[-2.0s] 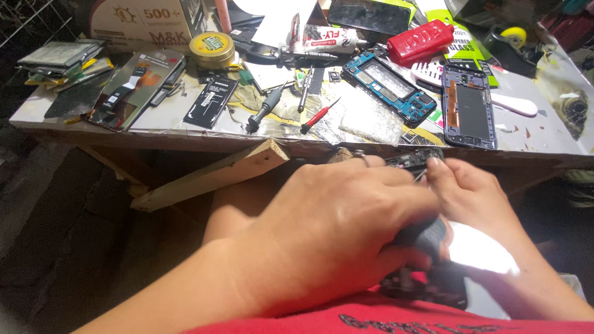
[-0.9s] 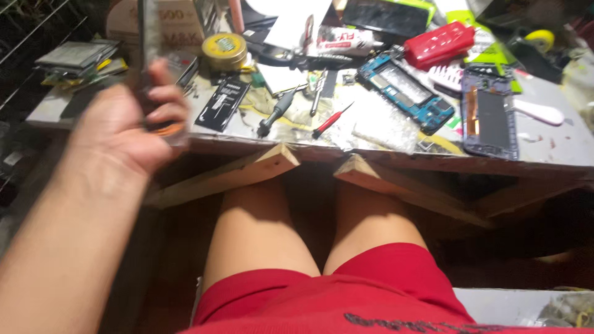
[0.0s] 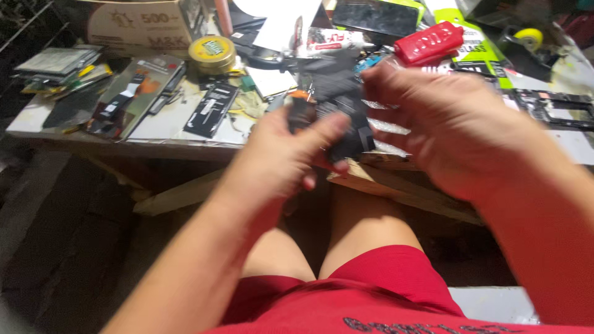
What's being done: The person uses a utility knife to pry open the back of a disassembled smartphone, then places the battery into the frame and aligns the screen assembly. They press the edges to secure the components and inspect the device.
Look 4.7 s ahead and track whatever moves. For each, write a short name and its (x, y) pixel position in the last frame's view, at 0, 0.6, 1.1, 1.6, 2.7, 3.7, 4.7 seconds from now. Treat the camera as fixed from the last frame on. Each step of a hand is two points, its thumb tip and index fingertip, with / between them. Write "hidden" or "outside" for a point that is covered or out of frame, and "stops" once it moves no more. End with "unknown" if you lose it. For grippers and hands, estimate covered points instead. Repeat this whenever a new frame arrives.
black Samsung battery: (339, 107) (361, 163) (216, 100) (227, 96) (304, 54) outside (376, 126)
grey and orange utility knife: (299, 109) (325, 156) (177, 84) (202, 93) (278, 52) hidden (268, 85)
phone chassis with blue circuit board: (369, 65) (369, 65) (369, 65) (391, 87) (374, 75) (384, 67) (450, 105)
left hand: (340, 120)/(339, 120) (365, 165)/(363, 172) (207, 104)/(194, 92) (236, 120)/(204, 86) (291, 62)/(284, 50) outside (365, 113)/(361, 128)
right hand: (397, 76)/(374, 84) (359, 144)/(351, 146) (344, 127)/(332, 135) (380, 97)/(410, 57) (370, 110)/(379, 39) (374, 105)/(380, 31) (481, 61)/(424, 62)

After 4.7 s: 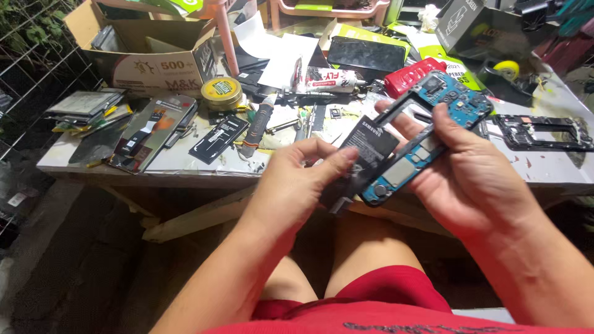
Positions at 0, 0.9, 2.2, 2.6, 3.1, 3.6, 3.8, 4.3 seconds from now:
black Samsung battery: (360, 160) (371, 144) (380, 162) (363, 162) (359, 179) (348, 182) (362, 184) (392, 187)
phone chassis with blue circuit board: (425, 139) (403, 161) (384, 173) (371, 167) (366, 188) (349, 184) (373, 170) (387, 185)
left hand: (349, 148)/(347, 161) (385, 170)/(350, 127) (351, 145)/(354, 139) (341, 185)/(340, 171) (342, 202)/(337, 190) (344, 204)/(335, 181) (365, 214)/(358, 183) (346, 163)/(341, 169)
right hand: (449, 100)/(401, 99) (479, 102)/(383, 96) (407, 155)/(379, 138) (382, 164)/(362, 143) (380, 208)/(357, 180) (371, 189)/(364, 167) (396, 160)/(372, 168) (402, 182)/(397, 168)

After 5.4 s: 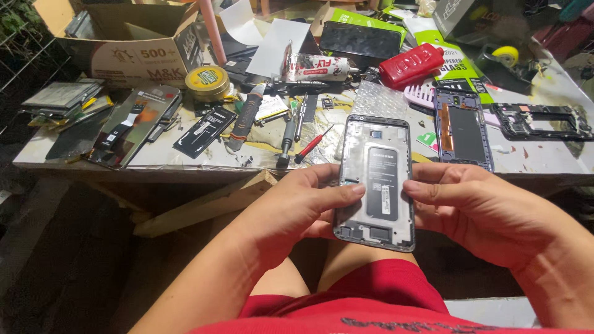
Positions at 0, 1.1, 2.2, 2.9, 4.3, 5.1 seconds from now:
black Samsung battery: (381, 183) (389, 175) (367, 178) (378, 161) (380, 156) (359, 220)
phone chassis with blue circuit board: (376, 183) (381, 170) (360, 174) (372, 157) (374, 156) (352, 212)
purple-blue phone back cover: (462, 130) (462, 130) (462, 130) (446, 128) (403, 172) (332, 226)
left hand: (358, 187)/(365, 183) (351, 182)/(362, 173) (342, 187)/(336, 158) (354, 173)/(340, 131) (355, 168)/(331, 116) (317, 131)/(334, 139)
right hand: (412, 187)/(390, 179) (410, 175)/(393, 168) (442, 146)/(430, 148) (475, 126)/(465, 127) (419, 148)/(397, 135) (380, 226)/(373, 184)

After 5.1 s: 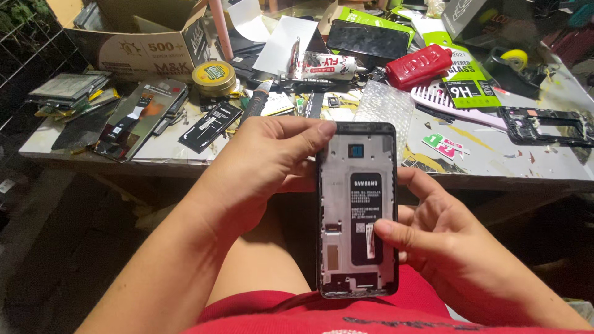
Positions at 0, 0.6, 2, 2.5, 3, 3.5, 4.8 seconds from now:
black Samsung battery: (366, 218) (380, 251) (371, 241) (363, 257) (379, 271) (399, 275) (382, 223)
phone chassis with blue circuit board: (358, 210) (372, 235) (377, 230) (370, 249) (384, 264) (403, 275) (395, 225)
purple-blue phone back cover: (358, 210) hidden (363, 240) (355, 268) (398, 245) (437, 252) (437, 201)
left hand: (328, 126)/(344, 136) (346, 161)/(361, 164) (324, 225)/(337, 208) (352, 229)/(354, 214) (376, 247)/(370, 224) (415, 251)/(404, 236) (426, 268)/(375, 179)
right hand: (386, 225)/(380, 183) (418, 159)/(386, 162) (416, 219)/(405, 211) (386, 209)/(374, 201) (407, 234)/(399, 228) (429, 250)/(415, 248) (444, 205)/(424, 197)

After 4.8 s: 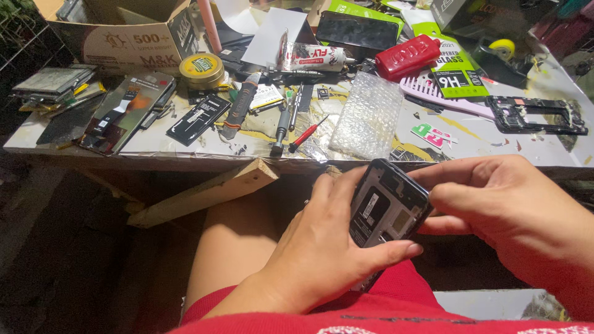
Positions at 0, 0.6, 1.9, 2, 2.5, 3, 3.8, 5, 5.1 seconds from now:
black Samsung battery: (369, 213) (369, 216) (386, 198) (390, 197) (386, 197) (385, 198) (386, 205) stops
phone chassis with blue circuit board: (382, 215) (380, 218) (394, 205) (398, 202) (400, 200) (400, 200) (399, 207) stops
purple-blue phone back cover: (408, 181) (403, 184) (420, 166) (424, 162) (429, 166) (429, 166) (431, 178) (424, 175) (418, 170)
left hand: (412, 256)/(362, 170) (412, 254)/(364, 171) (429, 243)/(388, 149) (431, 244)/(394, 145) (421, 244)/(396, 141) (425, 247)/(393, 145) (430, 255)/(396, 154) (430, 258)/(390, 156) (429, 254)/(387, 153)
right hand: (430, 193)/(411, 186) (422, 202)/(409, 195) (447, 185)/(432, 177) (446, 181)/(435, 164) (453, 175)/(426, 159) (457, 175)/(430, 163) (455, 184)/(423, 176) (440, 181)/(416, 187) (429, 190)/(419, 190)

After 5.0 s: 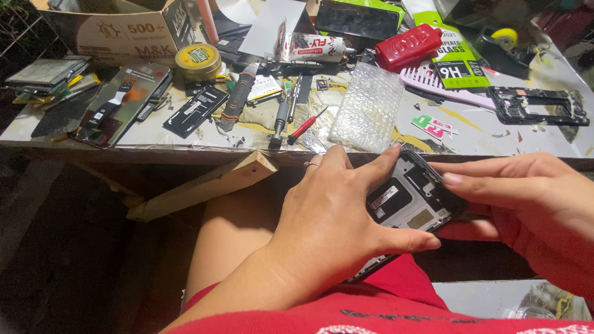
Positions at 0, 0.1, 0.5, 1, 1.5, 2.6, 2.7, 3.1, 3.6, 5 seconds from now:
black Samsung battery: (389, 199) (387, 199) (399, 207) (367, 231) (355, 239) (327, 248) (331, 258) (330, 196) (341, 195) (371, 215)
phone chassis with blue circuit board: (401, 202) (398, 203) (407, 211) (377, 228) (367, 234) (340, 241) (341, 247) (323, 181) (347, 199) (363, 210)
purple-blue phone back cover: (429, 169) (422, 164) (407, 211) (377, 228) (367, 234) (356, 204) (362, 212) (323, 181) (350, 172) (363, 210)
left hand: (433, 252)/(394, 149) (433, 248)/(391, 146) (403, 133)/(418, 120) (354, 164)/(357, 165) (377, 168)/(378, 173) (316, 218)/(320, 218) (326, 231)/(329, 225) (303, 160)/(311, 156) (309, 171)/(323, 146) (309, 147)/(311, 159)
right hand: (444, 175)/(419, 181) (433, 184)/(422, 184) (456, 138)/(445, 132) (411, 156)/(395, 159) (409, 163)/(399, 171) (407, 206)/(391, 204) (406, 211)/(392, 208) (378, 181)/(364, 164) (386, 196)/(375, 183) (371, 138)/(358, 141)

